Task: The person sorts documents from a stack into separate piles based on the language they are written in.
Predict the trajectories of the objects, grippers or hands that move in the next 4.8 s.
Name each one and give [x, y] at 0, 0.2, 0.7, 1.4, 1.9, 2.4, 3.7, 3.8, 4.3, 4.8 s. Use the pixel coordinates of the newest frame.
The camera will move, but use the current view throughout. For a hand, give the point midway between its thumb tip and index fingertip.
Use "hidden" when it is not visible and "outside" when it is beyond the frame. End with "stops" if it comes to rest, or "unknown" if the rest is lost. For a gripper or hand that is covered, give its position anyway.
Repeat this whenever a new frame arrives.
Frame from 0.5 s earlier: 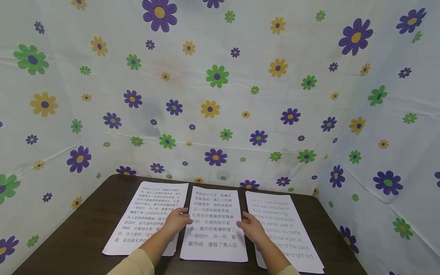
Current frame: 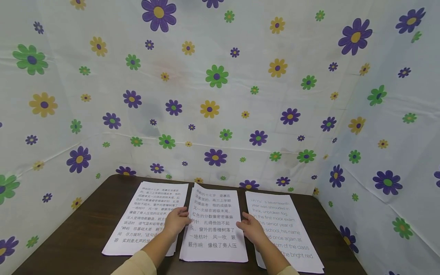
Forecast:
white sheet with Chinese text: [214, 221] [214, 220] [215, 217] [218, 210] [215, 206] [205, 204] [171, 201] [168, 202] [158, 203] [152, 210]
left hand: [187, 217] [187, 220] [188, 217] [193, 207] [186, 206] [175, 203] [139, 203] [136, 203] [125, 205] [120, 208]
right hand: [240, 221] [240, 221] [242, 221] [244, 220] [243, 214] [235, 211] [201, 206] [199, 206] [188, 208] [182, 213]

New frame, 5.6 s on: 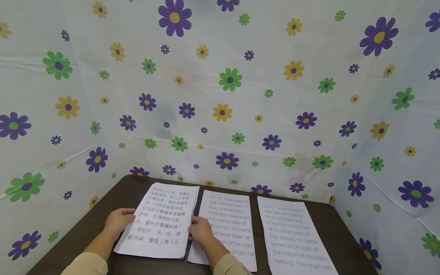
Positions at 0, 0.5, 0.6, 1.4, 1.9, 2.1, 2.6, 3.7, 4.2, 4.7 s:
left hand: [131, 215] [129, 215] [129, 214] [146, 204] [169, 204] [176, 204] [188, 205] [197, 220] [196, 222] [197, 226]
right hand: [188, 225] [186, 227] [186, 226] [194, 219] [213, 214] [219, 214] [236, 215] [251, 225] [252, 228] [249, 232]

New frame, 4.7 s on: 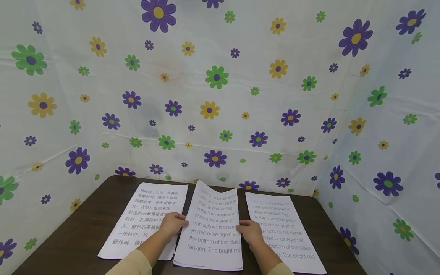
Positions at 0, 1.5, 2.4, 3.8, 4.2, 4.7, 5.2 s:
white sheet with English text: [212, 225] [213, 212] [219, 201] [252, 206] [263, 208] [273, 216] [280, 225]
left hand: [186, 224] [184, 212] [189, 205] [222, 207] [232, 210] [243, 216] [251, 226]
right hand: [237, 227] [239, 221] [247, 211] [282, 217] [293, 220] [304, 225] [310, 234]

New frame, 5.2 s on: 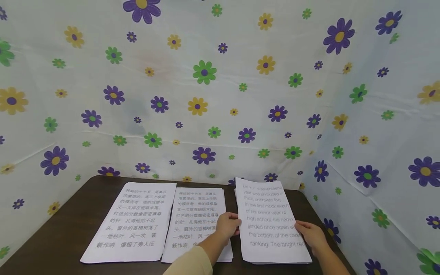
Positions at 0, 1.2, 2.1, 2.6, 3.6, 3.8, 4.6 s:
left hand: [240, 221] [245, 228] [233, 214] [210, 205] [174, 209] [172, 211] [175, 214]
right hand: [297, 226] [299, 229] [286, 216] [268, 210] [239, 210] [234, 212] [230, 217]

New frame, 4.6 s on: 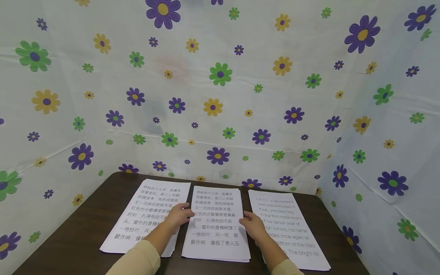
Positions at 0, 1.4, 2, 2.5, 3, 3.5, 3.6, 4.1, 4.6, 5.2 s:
white sheet with Chinese text: [217, 222] [218, 224] [217, 224] [218, 223] [217, 218] [216, 212] [215, 213] [204, 211] [187, 205] [170, 202]
left hand: [189, 212] [193, 216] [189, 217] [193, 218] [190, 213] [189, 206] [188, 206] [175, 204] [158, 199] [139, 196]
right hand: [243, 218] [246, 221] [245, 227] [244, 227] [244, 225] [244, 215] [244, 214] [234, 213] [217, 210] [199, 207]

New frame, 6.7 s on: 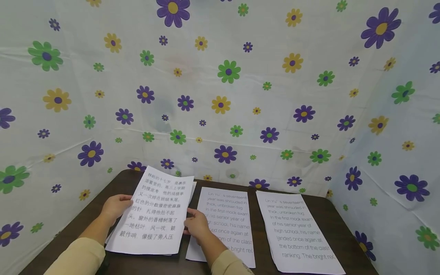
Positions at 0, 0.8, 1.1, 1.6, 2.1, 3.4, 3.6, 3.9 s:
left hand: [128, 201] [127, 202] [128, 201] [143, 196] [161, 197] [184, 204] [186, 205] [189, 208]
right hand: [184, 218] [180, 224] [179, 223] [184, 215] [198, 212] [235, 211] [241, 213] [249, 216]

